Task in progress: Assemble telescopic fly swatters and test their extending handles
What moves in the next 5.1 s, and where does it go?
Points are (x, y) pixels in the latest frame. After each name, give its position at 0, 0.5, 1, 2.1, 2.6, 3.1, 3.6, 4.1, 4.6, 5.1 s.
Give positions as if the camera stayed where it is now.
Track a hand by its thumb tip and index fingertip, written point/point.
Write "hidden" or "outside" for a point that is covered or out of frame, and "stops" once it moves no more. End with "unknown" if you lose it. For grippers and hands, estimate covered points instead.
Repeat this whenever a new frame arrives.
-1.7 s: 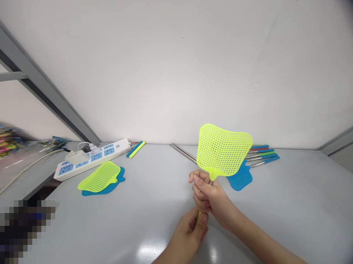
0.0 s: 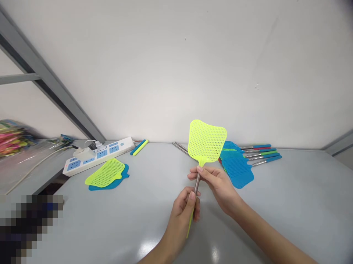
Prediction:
lime green telescopic fly swatter: (202, 161) (207, 154) (221, 145) (190, 166) (175, 173) (158, 176) (162, 178) (165, 177) (178, 186) (180, 186)
left hand: (194, 191)/(200, 199) (196, 191)/(203, 201) (203, 199)/(211, 211) (198, 192)/(204, 199) (197, 193)/(202, 196) (183, 180)/(187, 179) (170, 175)/(181, 173) (173, 176)/(176, 182) (186, 184)/(190, 203) (188, 184)/(187, 203)
right hand: (200, 167)/(191, 171) (207, 160)/(197, 164) (221, 149)/(212, 152) (196, 175)/(188, 184) (194, 178)/(189, 192) (190, 196)/(189, 180) (195, 178)/(195, 178) (199, 175)/(201, 177) (188, 184)/(193, 199) (190, 183)/(194, 196)

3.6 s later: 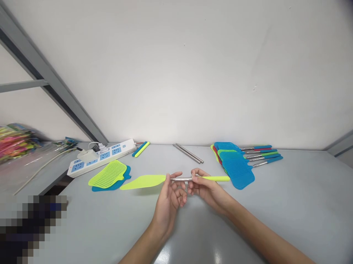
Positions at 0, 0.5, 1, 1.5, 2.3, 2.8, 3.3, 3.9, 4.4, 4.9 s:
lime green telescopic fly swatter: (163, 179) (166, 177) (179, 187) (181, 187) (178, 183) (177, 182) (175, 178) (176, 180) (176, 182) (176, 183)
left hand: (171, 176)/(181, 173) (174, 176)/(177, 182) (187, 185)/(190, 203) (188, 185)/(188, 204) (186, 180)/(186, 196) (185, 179)/(185, 195) (181, 176)/(182, 192) (184, 176)/(186, 190) (190, 180)/(189, 199) (191, 181)/(191, 203)
right hand: (195, 178)/(195, 178) (199, 176)/(201, 178) (189, 185)/(193, 199) (190, 184)/(195, 196) (193, 183)/(201, 194) (194, 183)/(202, 193) (194, 180)/(200, 192) (193, 182)/(197, 195) stops

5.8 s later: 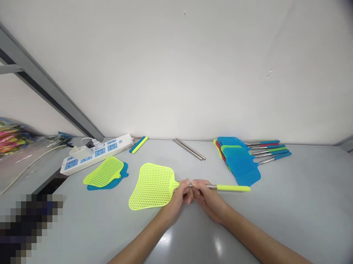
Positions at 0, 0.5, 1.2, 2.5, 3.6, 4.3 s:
lime green telescopic fly swatter: (175, 185) (174, 184) (173, 182) (167, 176) (163, 172) (157, 176)
left hand: (187, 181)/(186, 201) (186, 180)/(187, 201) (187, 178)/(183, 200) (180, 172)/(176, 192) (176, 169)/(172, 186) (181, 173)/(179, 193)
right hand: (194, 182)/(200, 195) (194, 183)/(201, 195) (200, 182)/(208, 194) (212, 175)/(220, 187) (212, 175)/(220, 189) (208, 179)/(214, 194)

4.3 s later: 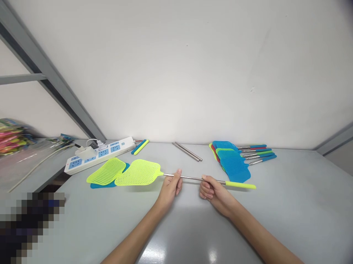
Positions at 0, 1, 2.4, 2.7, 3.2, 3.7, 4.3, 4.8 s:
lime green telescopic fly swatter: (159, 173) (149, 180) (149, 192) (151, 192) (153, 194) (154, 183) (159, 176) (157, 174)
left hand: (181, 171)/(179, 189) (197, 184)/(200, 200) (195, 184)/(186, 198) (194, 185)/(186, 198) (195, 185)/(186, 198) (193, 181)/(183, 192) (186, 175)/(176, 185) (181, 172)/(170, 182)
right hand: (205, 176)/(210, 189) (199, 182)/(202, 199) (199, 183)/(208, 195) (202, 183)/(211, 195) (204, 183)/(213, 194) (207, 180)/(215, 190) (212, 176)/(221, 186) (217, 174)/(226, 183)

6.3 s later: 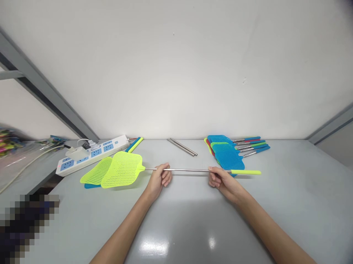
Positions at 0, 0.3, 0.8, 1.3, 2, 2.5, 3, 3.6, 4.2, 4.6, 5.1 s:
lime green telescopic fly swatter: (141, 168) (125, 179) (114, 190) (111, 187) stops
left hand: (169, 164)/(163, 178) (182, 172)/(175, 188) (192, 179)/(187, 198) (191, 177)/(192, 198) (192, 179)/(195, 196) (191, 179)/(185, 194) stops
right hand: (210, 168)/(218, 180) (201, 176)/(207, 190) (197, 179)/(202, 194) stops

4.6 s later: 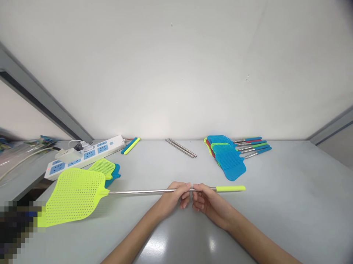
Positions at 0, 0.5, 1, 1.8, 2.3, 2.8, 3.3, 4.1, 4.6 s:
lime green telescopic fly swatter: (105, 192) (105, 193) (105, 193) (105, 192) (105, 194) (110, 192) (104, 189) (110, 184) (111, 183)
left hand: (191, 183)/(184, 199) (191, 183)/(183, 199) (191, 183)/(183, 199) (191, 183)/(183, 199) (191, 181)/(184, 198) (191, 183)/(182, 198) (187, 180)/(178, 195) (182, 176)/(173, 189) (180, 175)/(172, 187)
right hand: (196, 186)/(200, 199) (196, 186)/(200, 200) (196, 186)/(201, 199) (197, 185)/(201, 199) (196, 185)/(201, 198) (198, 184)/(205, 194) (202, 181)/(211, 190) (206, 176)/(215, 184) (206, 174)/(214, 182)

